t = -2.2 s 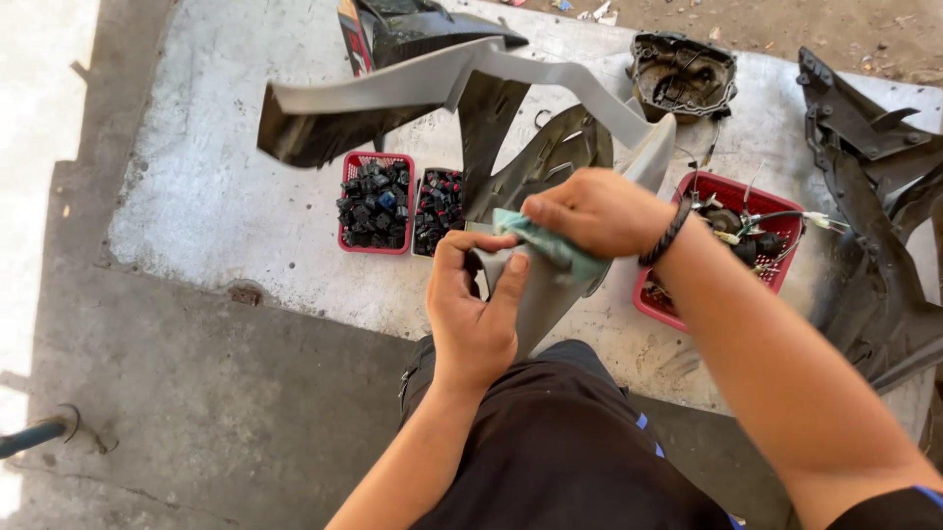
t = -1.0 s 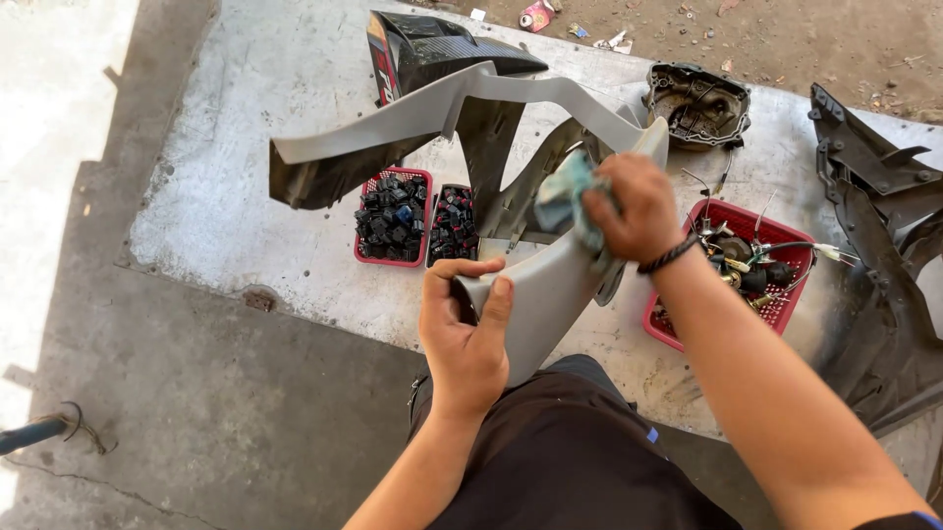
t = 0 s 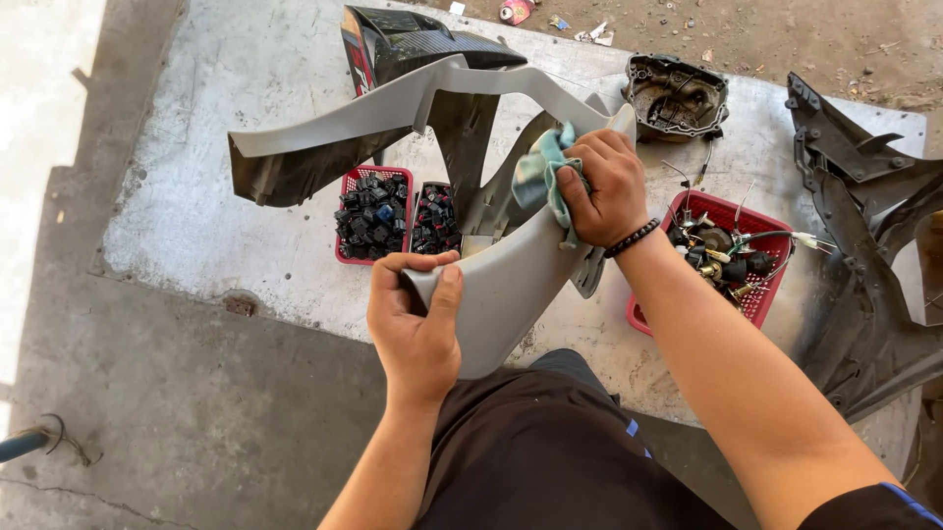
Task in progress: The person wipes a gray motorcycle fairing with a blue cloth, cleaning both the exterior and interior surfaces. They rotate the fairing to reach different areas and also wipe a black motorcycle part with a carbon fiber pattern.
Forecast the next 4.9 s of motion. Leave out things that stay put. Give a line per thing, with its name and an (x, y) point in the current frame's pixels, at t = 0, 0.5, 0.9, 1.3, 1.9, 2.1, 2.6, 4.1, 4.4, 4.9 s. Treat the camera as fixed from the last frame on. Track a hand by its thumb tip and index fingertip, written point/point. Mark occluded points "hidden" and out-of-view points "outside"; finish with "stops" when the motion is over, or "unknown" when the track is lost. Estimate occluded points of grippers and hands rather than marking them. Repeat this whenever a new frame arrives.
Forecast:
gray motorcycle fairing: (471, 184) (471, 181) (469, 175) (457, 165) (466, 172) (470, 176) (465, 173) (466, 181) (456, 159) (452, 181)
blue cloth: (548, 177) (523, 180) (527, 155) (490, 181) (517, 172) (547, 134) (512, 146) (494, 122) (555, 88) (496, 142)
left hand: (456, 266)/(439, 271) (447, 244)/(436, 253) (451, 242)/(452, 244) (474, 257)/(449, 225) (454, 248)/(436, 229) (443, 244)/(424, 228) (439, 250)/(415, 216) (483, 227)/(443, 206) (493, 215)/(445, 199) (482, 224)/(439, 206)
right hand: (558, 172)/(560, 165) (535, 168)/(539, 162) (534, 152)/(540, 140) (494, 181)/(500, 159) (527, 167)/(533, 155) (558, 123)/(557, 124) (516, 143)/(525, 130) (489, 201)/(486, 169) (526, 143)/(537, 115) (490, 202)/(482, 169)

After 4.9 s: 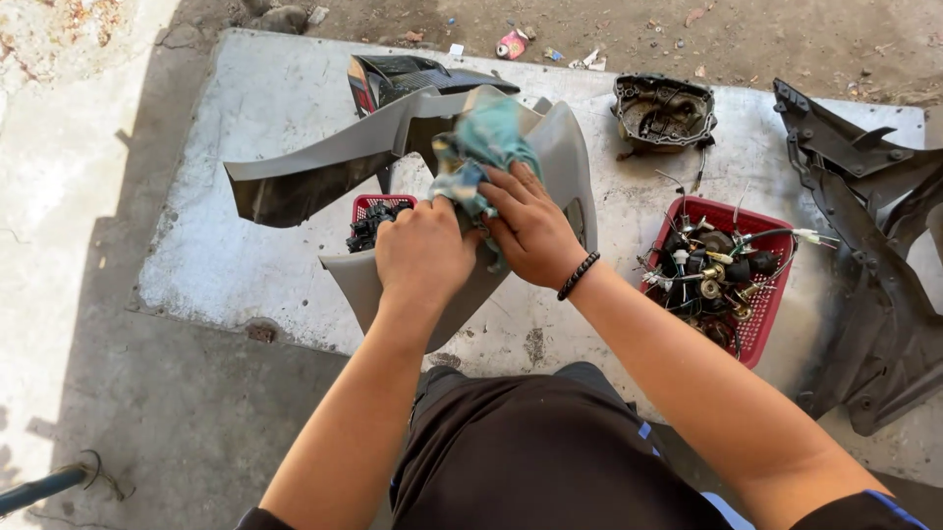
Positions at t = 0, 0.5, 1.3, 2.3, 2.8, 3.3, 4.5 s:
gray motorcycle fairing: (449, 199) (451, 190) (430, 188) (436, 170) (439, 172) (436, 186) (446, 184)
blue cloth: (486, 159) (490, 142) (492, 121) (499, 107) (492, 120) (485, 135) (514, 131)
left hand: (480, 236)/(439, 222) (472, 222)/(430, 216) (452, 190)/(436, 195) (463, 176)/(438, 201) (465, 179)/(439, 203) (466, 189)/(443, 205) (472, 191)/(447, 213)
right hand: (484, 214)/(476, 184) (492, 209)/(485, 174) (490, 159)/(489, 135) (485, 147)/(487, 123) (481, 170)/(480, 142) (485, 181)/(481, 154) (512, 163)/(506, 136)

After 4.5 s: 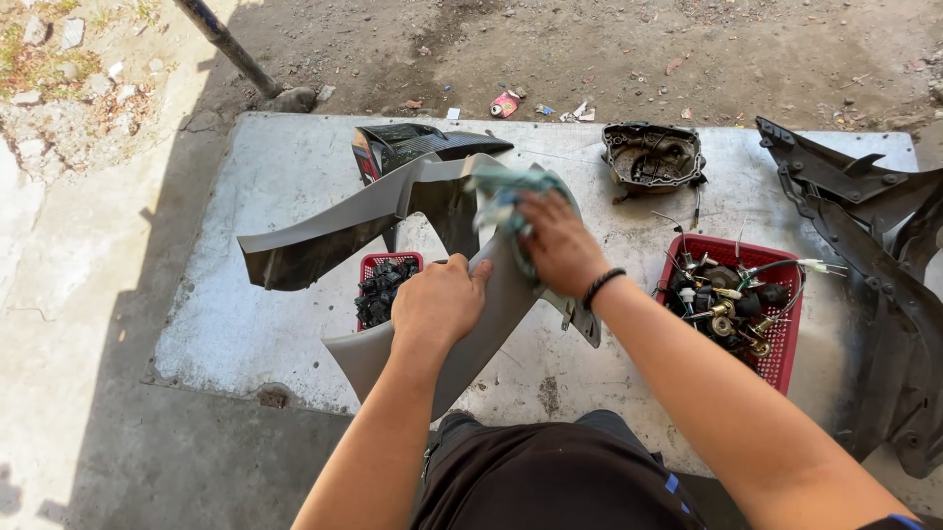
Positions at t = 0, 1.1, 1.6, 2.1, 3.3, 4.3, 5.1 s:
blue cloth: (519, 203) (548, 195) (548, 181) (542, 196) (565, 195) (561, 210) (549, 216)
left hand: (482, 263)/(458, 285) (468, 251)/(447, 279) (480, 255)/(461, 277) (484, 266)/(488, 247) (494, 268)/(501, 256) (495, 272)/(504, 259) (488, 268)/(498, 257)
right hand: (519, 233)/(511, 208) (503, 232)/(533, 205) (514, 221)/(534, 191) (511, 240)/(526, 208) (537, 231)/(549, 203) (535, 259)/(542, 218) (535, 254)/(534, 220)

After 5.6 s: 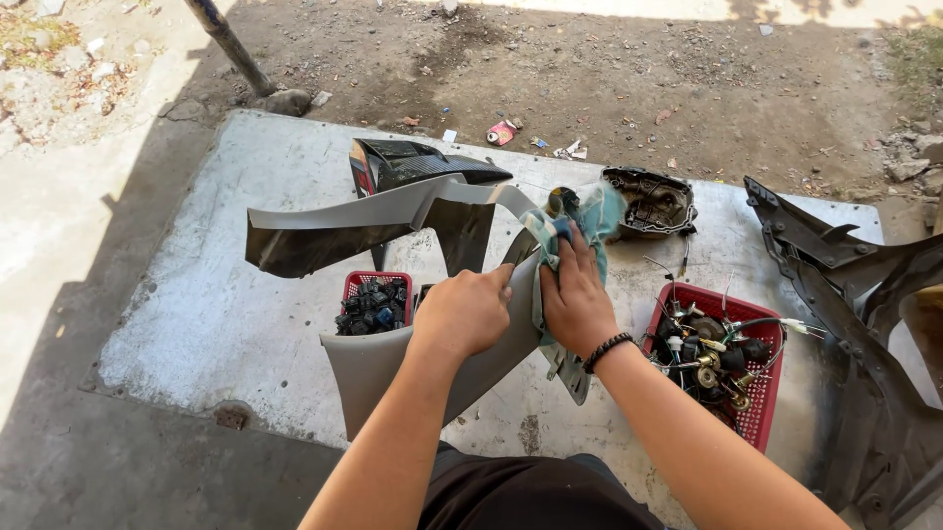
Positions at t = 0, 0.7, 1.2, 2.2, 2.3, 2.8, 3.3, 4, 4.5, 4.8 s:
gray motorcycle fairing: (461, 280) (457, 287) (440, 290) (461, 308) (457, 310) (450, 325) (447, 320) (436, 319) stops
blue cloth: (575, 228) (576, 242) (572, 259) (550, 266) (546, 267) (527, 288) (520, 274) (487, 248) (497, 290) (499, 290)
left hand: (494, 291)/(504, 279) (474, 293)/(464, 298) (498, 274)/(453, 285) (473, 295)/(446, 298) (482, 285)/(454, 292) (489, 275)/(461, 277) (469, 288)/(463, 284) (486, 313)/(456, 296) stops
right hand: (542, 268)/(559, 238) (536, 281)/(563, 255) (554, 275)/(561, 249) (527, 277)/(553, 249) (525, 279)/(549, 252) (508, 318)/(522, 294) (495, 317)/(500, 292) (484, 278)/(485, 264) (481, 279)/(491, 273) (469, 286)/(492, 276)

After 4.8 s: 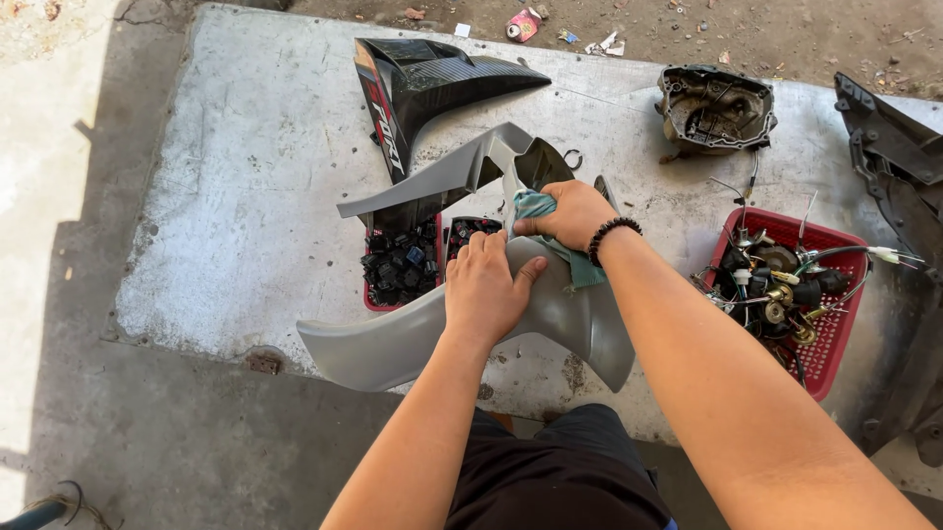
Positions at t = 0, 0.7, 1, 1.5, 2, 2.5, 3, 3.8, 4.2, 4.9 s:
gray motorcycle fairing: (483, 265) (494, 267) (501, 276) (489, 273) (484, 277) (484, 270) (497, 273) (504, 273) (491, 257) (499, 276)
blue cloth: (548, 225) (557, 178) (565, 179) (548, 184) (548, 189) (546, 187) (599, 255) (584, 242) (586, 247) (588, 257)
left hand: (546, 263)/(503, 242) (549, 252)/(515, 249) (535, 252)/(517, 241) (525, 246)/(504, 236) (510, 245)/(502, 240) (514, 240)/(503, 237) (547, 248)/(506, 235) (546, 264)/(505, 242) (540, 239)/(509, 207) (549, 254)/(506, 222)
right hand: (516, 223)/(537, 208) (523, 212)/(531, 223) (512, 210)/(534, 211) (514, 213)/(525, 204) (513, 222)/(523, 211) (515, 222)/(523, 212) (579, 281)/(581, 246) (590, 285)/(577, 250) (594, 293)/(581, 257) (590, 293)/(568, 261)

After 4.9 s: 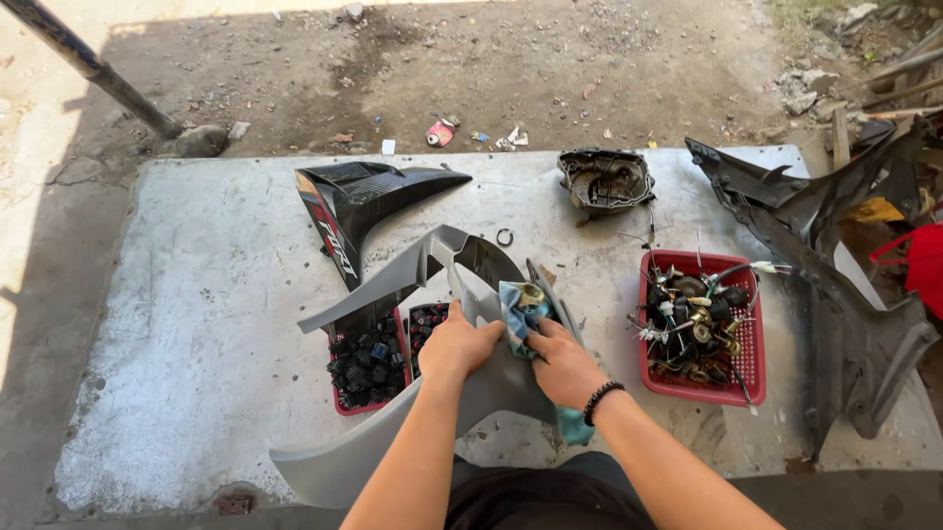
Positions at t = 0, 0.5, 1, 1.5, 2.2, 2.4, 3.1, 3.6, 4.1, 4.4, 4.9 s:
gray motorcycle fairing: (457, 356) (462, 360) (468, 345) (400, 311) (272, 289) (258, 282) (239, 293) (251, 297) stops
blue cloth: (530, 324) (529, 313) (526, 293) (466, 281) (343, 254) (310, 246) (257, 250) (272, 252) (304, 232) (351, 193) (390, 207)
left hand: (497, 328)/(454, 306) (510, 336)/(471, 314) (515, 320)/(465, 308) (451, 303)/(406, 294) (323, 285)/(283, 287) (309, 280)/(269, 287) (302, 293)/(262, 296) (306, 294)/(280, 302) (293, 246)/(292, 242) (341, 204)/(349, 204) (392, 218)/(381, 223)
right hand: (539, 355)/(515, 330) (524, 332)/(519, 305) (522, 305)/(521, 283) (451, 288)/(448, 274) (311, 256)/(299, 253) (283, 251)/(270, 254) (251, 287)/(229, 277) (276, 279)/(262, 266) (327, 229)/(329, 221) (361, 195)/(366, 195) (394, 211)/(397, 206)

